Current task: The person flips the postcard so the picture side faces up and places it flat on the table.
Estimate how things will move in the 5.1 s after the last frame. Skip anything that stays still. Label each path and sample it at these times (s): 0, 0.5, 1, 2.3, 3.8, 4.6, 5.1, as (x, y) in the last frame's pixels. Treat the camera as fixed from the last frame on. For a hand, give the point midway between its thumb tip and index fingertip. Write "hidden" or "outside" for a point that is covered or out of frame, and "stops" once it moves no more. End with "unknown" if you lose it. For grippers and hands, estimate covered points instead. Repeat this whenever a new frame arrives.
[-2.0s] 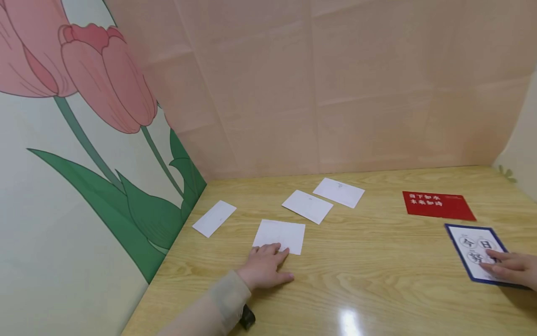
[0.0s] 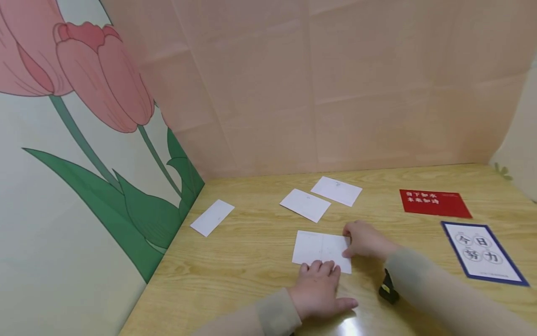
white postcard with green stripe: (322, 252) (322, 252) (323, 253) (326, 253) (324, 227) stops
left hand: (360, 284) (334, 256) (320, 245) (315, 243) (310, 231) (302, 222) (307, 223)
right hand: (353, 247) (353, 247) (353, 248) (353, 242) (359, 216) (357, 217) (356, 219)

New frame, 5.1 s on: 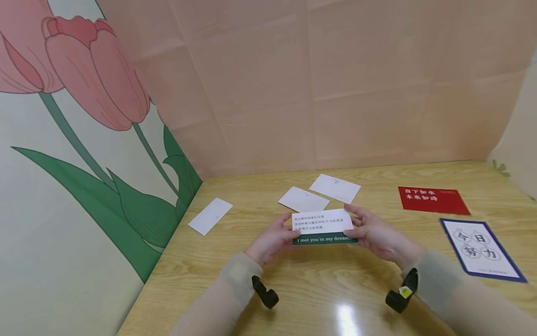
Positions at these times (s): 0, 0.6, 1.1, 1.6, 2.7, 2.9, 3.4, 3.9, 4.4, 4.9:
white postcard with green stripe: (324, 227) (324, 234) (325, 240) (327, 250) (336, 247) (347, 243) (376, 235) (396, 233) (403, 234) (403, 234)
blue postcard with white back: (304, 203) (304, 203) (304, 203) (304, 203) (304, 203) (304, 203) (304, 203) (304, 203) (304, 203) (295, 217)
left hand: (306, 222) (309, 229) (312, 235) (315, 247) (317, 246) (317, 248) (318, 248) (322, 229) (323, 219) (320, 233)
right hand: (355, 217) (352, 224) (350, 234) (351, 249) (338, 275) (348, 270) (376, 264) (393, 260) (400, 261) (401, 261)

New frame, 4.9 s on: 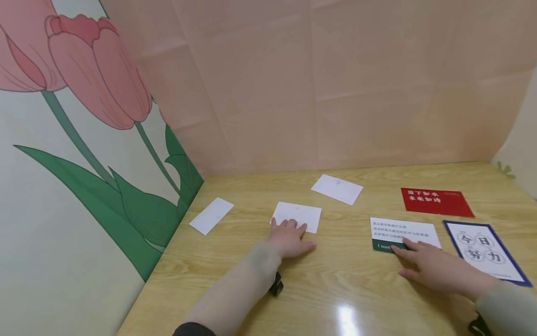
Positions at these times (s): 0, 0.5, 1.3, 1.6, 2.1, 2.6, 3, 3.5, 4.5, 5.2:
blue postcard with white back: (296, 217) (301, 238) (311, 253) (317, 256) (323, 259) (323, 259) (323, 259) (323, 259) (322, 257) (321, 246)
left hand: (322, 234) (330, 258) (343, 276) (350, 279) (358, 284) (340, 272) (319, 256) (313, 253) (311, 248) (309, 236)
right hand: (403, 263) (410, 262) (408, 255) (380, 247) (352, 255) (350, 256) (350, 255) (350, 255) (350, 250) (352, 234)

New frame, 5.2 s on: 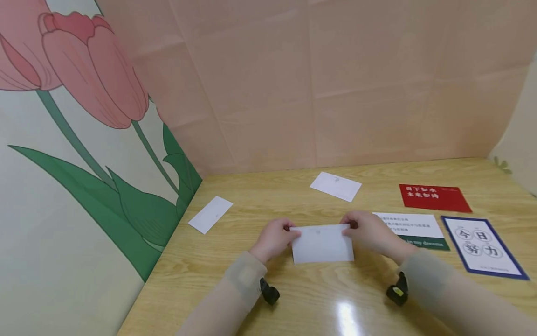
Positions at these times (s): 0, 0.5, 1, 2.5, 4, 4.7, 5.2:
blue postcard with white back: (321, 244) (322, 230) (319, 224) (318, 232) (317, 240) (308, 242) (303, 240)
left hand: (309, 234) (311, 231) (309, 232) (304, 230) (305, 234) (324, 246) (320, 248)
right hand: (352, 231) (355, 230) (354, 230) (350, 225) (346, 244) (339, 255) (330, 271)

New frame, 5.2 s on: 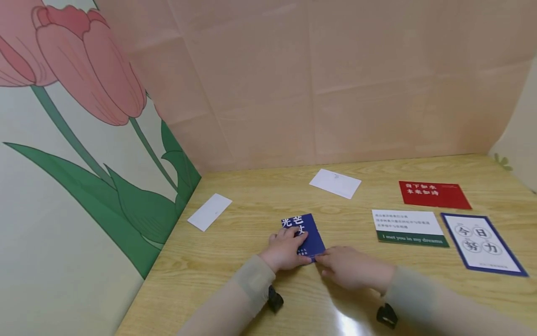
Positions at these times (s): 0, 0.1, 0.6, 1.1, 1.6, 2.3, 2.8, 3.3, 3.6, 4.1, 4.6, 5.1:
blue postcard with white back: (302, 238) (302, 238) (302, 235) (293, 224) (280, 210) (273, 196) (269, 193) stops
white postcard: (336, 183) (336, 183) (336, 183) (336, 183) (336, 183) (336, 183) (335, 183) (326, 191) (320, 202) (318, 222) (322, 241) (325, 256)
left hand: (320, 246) (319, 247) (319, 247) (309, 235) (296, 219) (284, 205) (280, 202) unknown
right hand: (329, 268) (328, 269) (327, 269) (334, 247) (343, 218) (348, 201) (346, 198) (342, 210) (340, 224) (342, 248) (348, 271) (354, 289)

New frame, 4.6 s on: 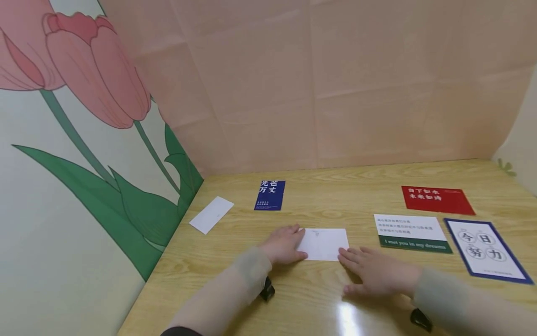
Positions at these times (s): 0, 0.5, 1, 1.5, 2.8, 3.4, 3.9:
white postcard: (323, 245) (326, 259) (326, 262) (325, 263) (325, 263) (324, 261) (324, 257)
left hand: (317, 242) (320, 258) (322, 261) (319, 258) (314, 256) (315, 253) (314, 248)
right hand: (349, 276) (355, 294) (355, 275) (352, 260) (353, 258) (352, 257) (348, 247)

